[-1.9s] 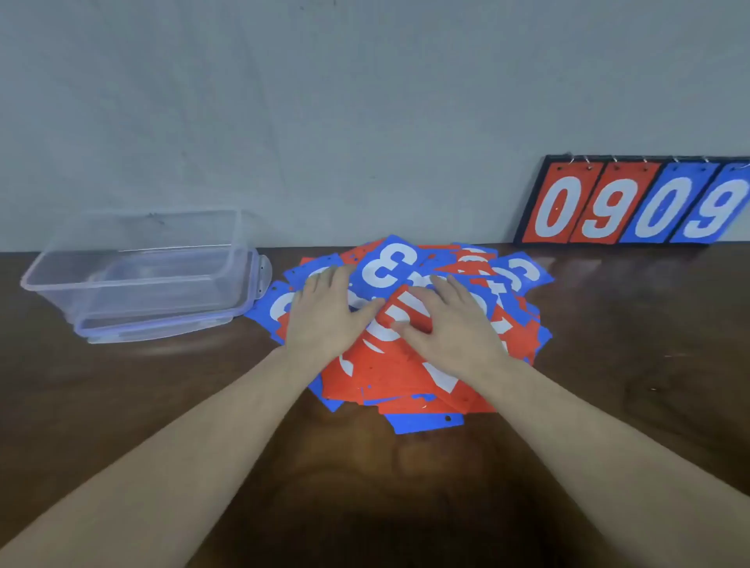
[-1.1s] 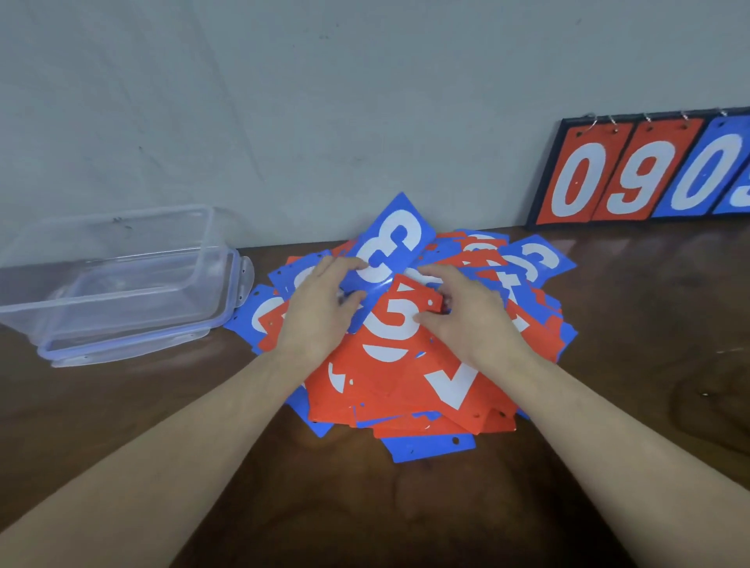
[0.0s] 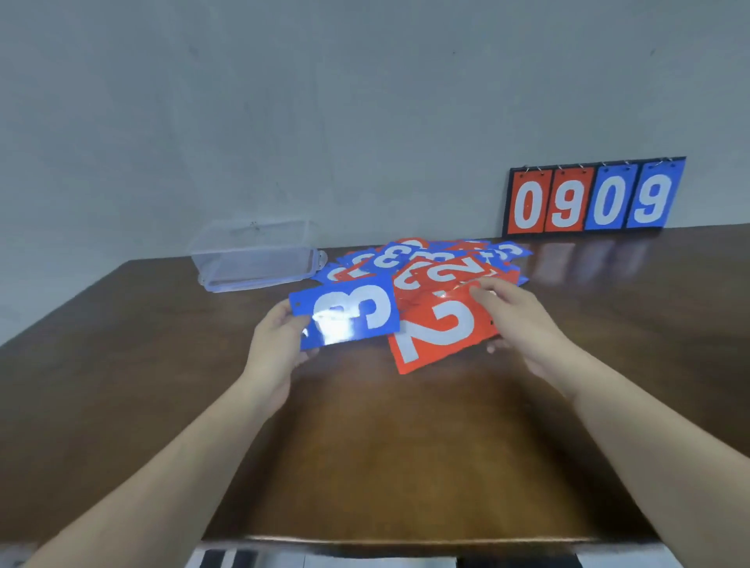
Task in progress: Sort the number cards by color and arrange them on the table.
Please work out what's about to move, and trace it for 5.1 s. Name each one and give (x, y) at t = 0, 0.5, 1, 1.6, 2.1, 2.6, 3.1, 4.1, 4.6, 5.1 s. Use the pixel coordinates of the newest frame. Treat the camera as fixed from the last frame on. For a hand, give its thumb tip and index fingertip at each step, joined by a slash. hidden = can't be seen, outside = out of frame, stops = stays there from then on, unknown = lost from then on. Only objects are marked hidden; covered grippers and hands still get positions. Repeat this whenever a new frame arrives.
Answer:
blue number 3 card: (346, 312) (243, 386) (217, 391) (324, 366) (302, 405) (194, 448) (189, 461) (192, 457) stops
red number 2 card: (443, 324) (349, 371) (288, 372) (271, 380) (195, 378) (177, 363) (184, 361) stops
red number 2 card: (457, 271) (457, 271) (457, 271) (457, 271) (457, 271) (457, 271) (457, 271) (457, 271) (454, 286) (457, 287)
left hand: (312, 319)/(319, 300) (205, 357)/(198, 336) (191, 348)/(188, 338) (264, 375)/(264, 348) (187, 390)/(200, 369) (171, 375)/(181, 357) (174, 367)/(187, 349) (394, 294)/(386, 272) (410, 288)/(391, 267) (390, 287)/(378, 254)
right hand: (472, 284)/(465, 289) (361, 354)/(359, 321) (265, 344)/(266, 330) (317, 336)/(323, 307) (292, 406)/(289, 391) (192, 459)/(188, 425) (187, 466)/(185, 429) (449, 298)/(447, 288) (454, 284)/(460, 280) (454, 288)/(461, 247)

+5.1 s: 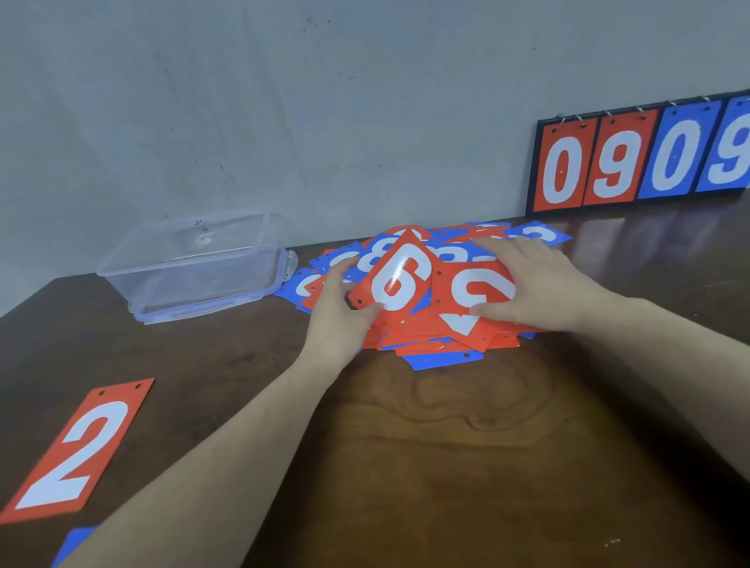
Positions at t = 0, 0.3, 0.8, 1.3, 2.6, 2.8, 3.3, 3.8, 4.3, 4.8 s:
red number 9 card: (396, 275) (402, 276) (352, 315) (124, 395) (11, 511) (146, 502) (665, 553) outside outside outside
red number 2 card: (475, 299) (486, 304) (450, 343) (327, 368) (92, 443) stops
left hand: (379, 305)/(359, 258) (384, 295)/(378, 286) (313, 287)/(324, 281) (80, 374)/(80, 369) (15, 429)/(16, 409) (134, 417)/(143, 394) (567, 433)/(546, 400) outside (735, 358)/outside (503, 321)/(510, 311)
right hand: (470, 304)/(477, 241) (496, 291)/(492, 269) (456, 346)/(477, 292) (346, 345)/(341, 337) (203, 381)/(198, 369) (287, 376)/(284, 361) (703, 437)/(697, 434) outside outside (599, 342)/(587, 317)

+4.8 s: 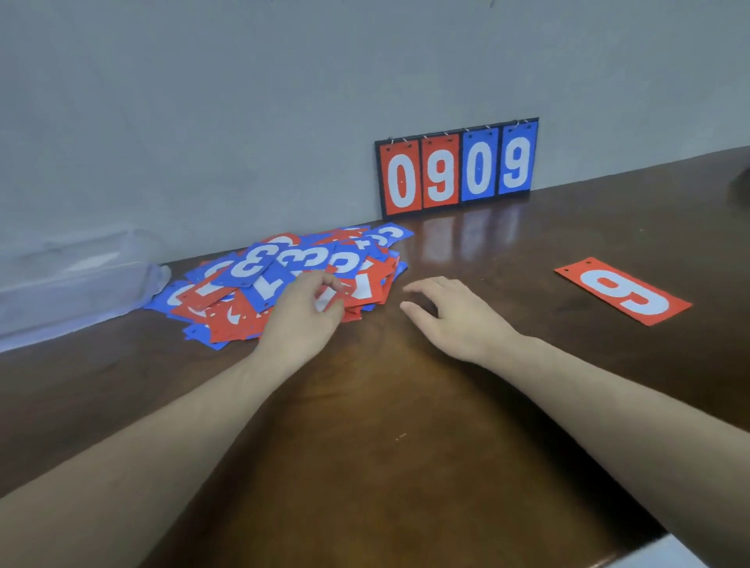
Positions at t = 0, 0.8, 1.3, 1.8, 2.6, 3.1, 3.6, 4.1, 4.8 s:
blue number 3 card: (253, 262) (253, 262) (259, 280) (227, 274) outside outside outside stops
blue number 1 card: (270, 287) (270, 287) (298, 297) (306, 260) (182, 362) (108, 425) (14, 471) outside outside
left hand: (340, 299)/(343, 290) (237, 289)/(233, 292) (246, 303)/(233, 278) (200, 290)/(195, 287) outside outside outside outside outside
right hand: (405, 304)/(403, 289) (263, 300)/(280, 312) (288, 307)/(303, 271) (326, 260)/(327, 260) (186, 332)/(202, 314) (113, 383)/(100, 366) (26, 424)/(15, 406) outside outside

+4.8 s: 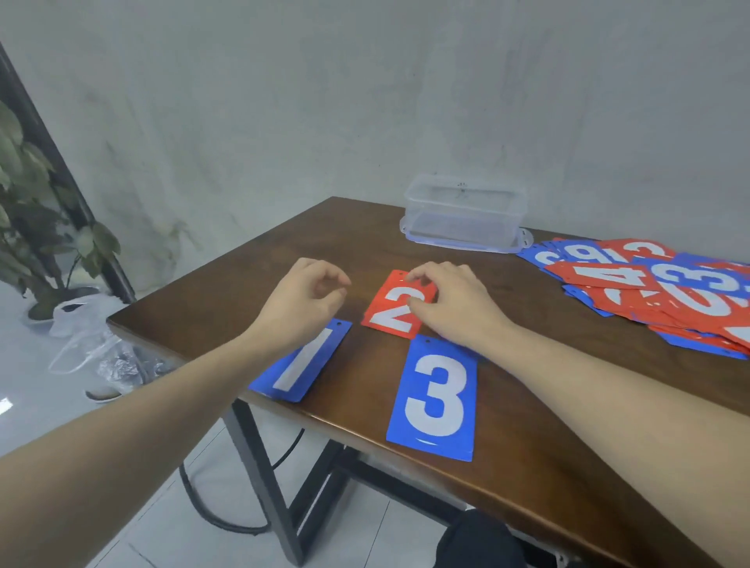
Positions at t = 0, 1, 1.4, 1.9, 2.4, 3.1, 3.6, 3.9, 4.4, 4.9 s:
red number 4 card: (605, 275) (605, 275) (612, 279) (615, 291) (637, 283) (613, 298) (482, 302) (472, 300) (521, 322) (522, 329)
blue number 3 card: (696, 278) (696, 278) (687, 276) (698, 286) (710, 277) (690, 311) (606, 311) (603, 316) (602, 324) (573, 323)
left hand: (341, 287)/(351, 285) (631, 274)/(606, 260) (615, 288)/(601, 264) (630, 294)/(604, 274) (641, 292)/(625, 261) (603, 284)/(588, 240) (478, 265)/(482, 267) (461, 279)/(459, 264) (517, 302)/(514, 271) (457, 276)/(472, 273)
right hand: (411, 296)/(405, 279) (747, 316)/(729, 301) (712, 280)/(711, 257) (706, 292)/(715, 274) (720, 290)/(729, 266) (717, 290)/(723, 296) (625, 302)/(636, 279) (625, 300)/(626, 284) (611, 315)/(629, 290) (583, 306)/(578, 283)

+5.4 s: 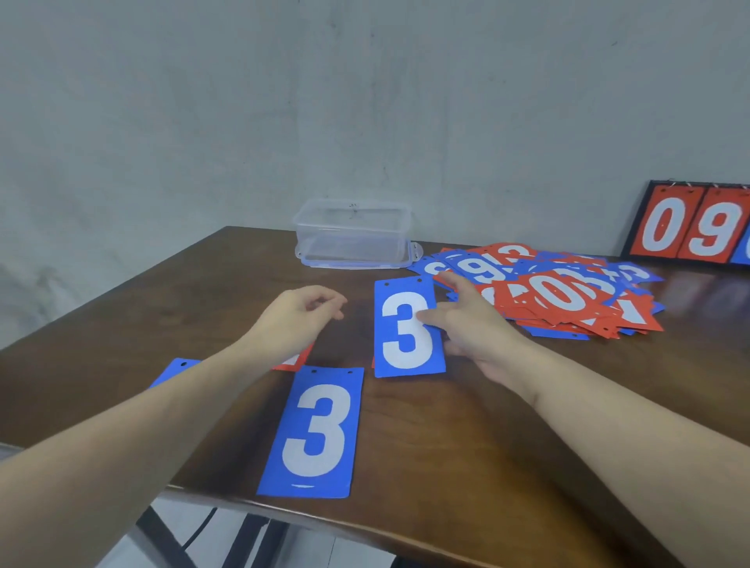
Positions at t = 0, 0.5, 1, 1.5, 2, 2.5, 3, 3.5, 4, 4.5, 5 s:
blue number 3 card: (408, 327) (329, 332) (329, 416) (307, 415) stops
red number 0 card: (557, 293) (557, 293) (557, 293) (557, 293) (557, 293) (566, 290) (575, 283) (579, 281) (580, 271) (602, 245) (574, 288)
blue number 9 card: (478, 271) (478, 271) (478, 271) (478, 271) (478, 271) (487, 267) (480, 270) (467, 272) (473, 268) (495, 246) (503, 254)
left hand: (339, 297)/(349, 301) (248, 297)/(256, 293) (253, 308)/(263, 302) (366, 304)/(373, 298) (512, 306)/(514, 300) (493, 269)/(479, 259) (480, 271)/(472, 261) (471, 280)/(455, 264) (479, 276)/(456, 264) (505, 239)/(484, 245) (491, 267)/(493, 252)
right hand: (416, 315)/(431, 278) (338, 314)/(336, 317) (340, 380)/(340, 350) (425, 340)/(425, 325) (585, 321)/(577, 309) (559, 301)/(571, 280) (572, 302)/(586, 256) (584, 301)/(582, 257) (586, 286)/(584, 268) (601, 277)/(605, 266) (585, 270)/(575, 283)

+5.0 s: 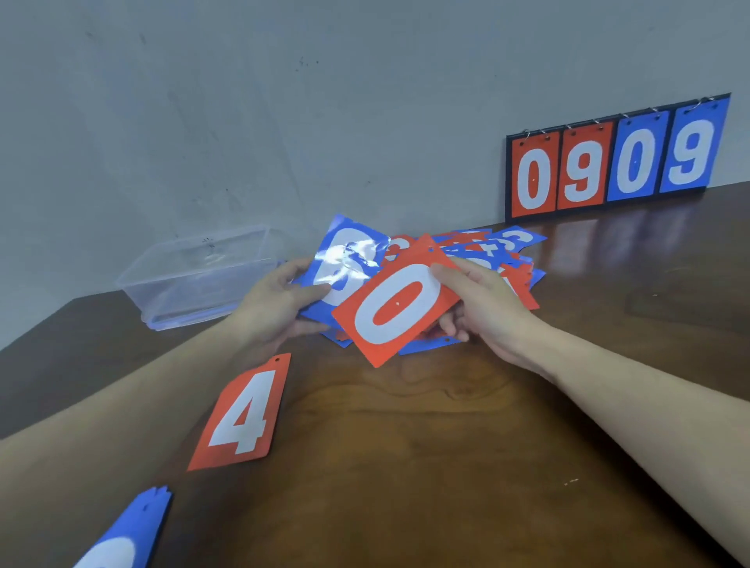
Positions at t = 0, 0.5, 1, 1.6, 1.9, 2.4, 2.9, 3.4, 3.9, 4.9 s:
red number 0 card: (397, 302) (327, 374) (89, 468) outside outside outside outside hidden hidden hidden
blue number 9 card: (342, 267) (254, 308) outside outside outside outside (131, 427) (620, 381) outside outside
left hand: (332, 286)/(333, 268) (225, 340)/(221, 324) outside outside outside outside (105, 366)/(109, 355) (512, 323)/(501, 312) outside outside
right hand: (430, 266)/(424, 284) (365, 322)/(364, 308) (208, 380)/(191, 370) outside outside outside (138, 394)/(152, 398) (622, 341)/(608, 340) outside outside

